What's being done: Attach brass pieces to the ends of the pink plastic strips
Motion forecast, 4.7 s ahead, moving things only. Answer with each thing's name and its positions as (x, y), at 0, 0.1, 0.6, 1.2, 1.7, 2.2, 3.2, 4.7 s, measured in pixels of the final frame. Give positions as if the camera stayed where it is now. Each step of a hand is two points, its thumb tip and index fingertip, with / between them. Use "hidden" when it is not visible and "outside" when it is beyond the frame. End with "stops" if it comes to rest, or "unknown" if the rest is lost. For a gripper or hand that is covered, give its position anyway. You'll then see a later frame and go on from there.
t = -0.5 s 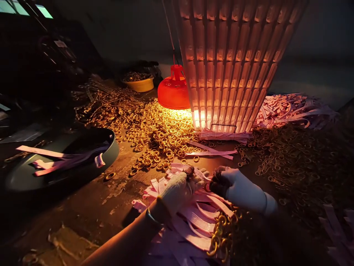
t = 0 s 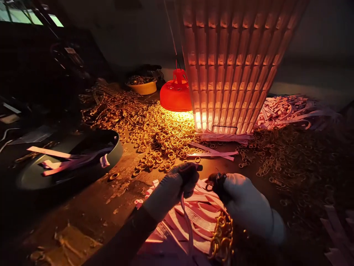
pink plastic strip: (188, 220) (185, 215) (190, 236) (212, 179) (214, 179) hidden hidden hidden
brass clasp: (210, 186) (214, 176) (217, 180) (228, 183) (232, 184) hidden hidden hidden
pink plastic strip: (212, 154) (212, 154) (212, 154) (212, 154) (212, 154) (212, 154) (212, 154) (200, 200)
brass clasp: hidden hidden hidden hidden hidden (243, 160) (219, 183) (206, 184)
left hand: (194, 165)/(197, 170) (204, 171)/(204, 180) (216, 193)/(213, 199) (216, 197)/(218, 206) unknown
right hand: (220, 186)/(218, 191) (222, 183)/(220, 186) (227, 193)/(222, 192) (222, 201)/(224, 201) (243, 215)/(237, 206) (249, 162)/(245, 164) (222, 191)/(223, 194) (212, 181)/(215, 188)

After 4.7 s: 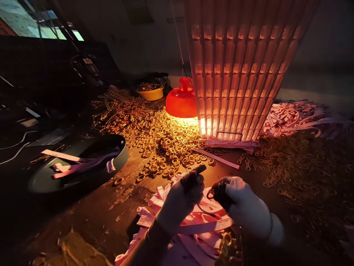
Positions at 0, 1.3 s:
pink plastic strip: (205, 211) (214, 189)
brass clasp: (211, 194) (226, 196)
left hand: (199, 175)/(203, 172) (224, 200)/(224, 209)
right hand: (218, 190)/(221, 198) (238, 210)/(229, 200)

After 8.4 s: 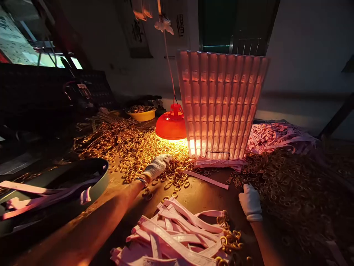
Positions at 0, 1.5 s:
left hand: (175, 158)/(173, 161) (208, 198)/(209, 196)
right hand: (246, 193)/(243, 192) (207, 194)/(206, 193)

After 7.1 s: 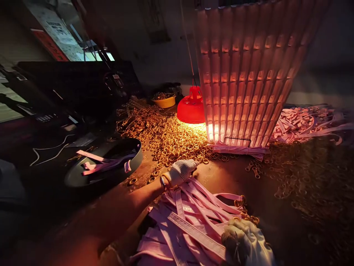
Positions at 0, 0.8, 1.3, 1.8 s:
left hand: (196, 167)/(197, 163) (188, 139)/(186, 136) (202, 174)/(205, 174) (216, 192)/(219, 188)
right hand: (233, 245)/(225, 227) (236, 246)/(220, 228) outside/(226, 240) outside

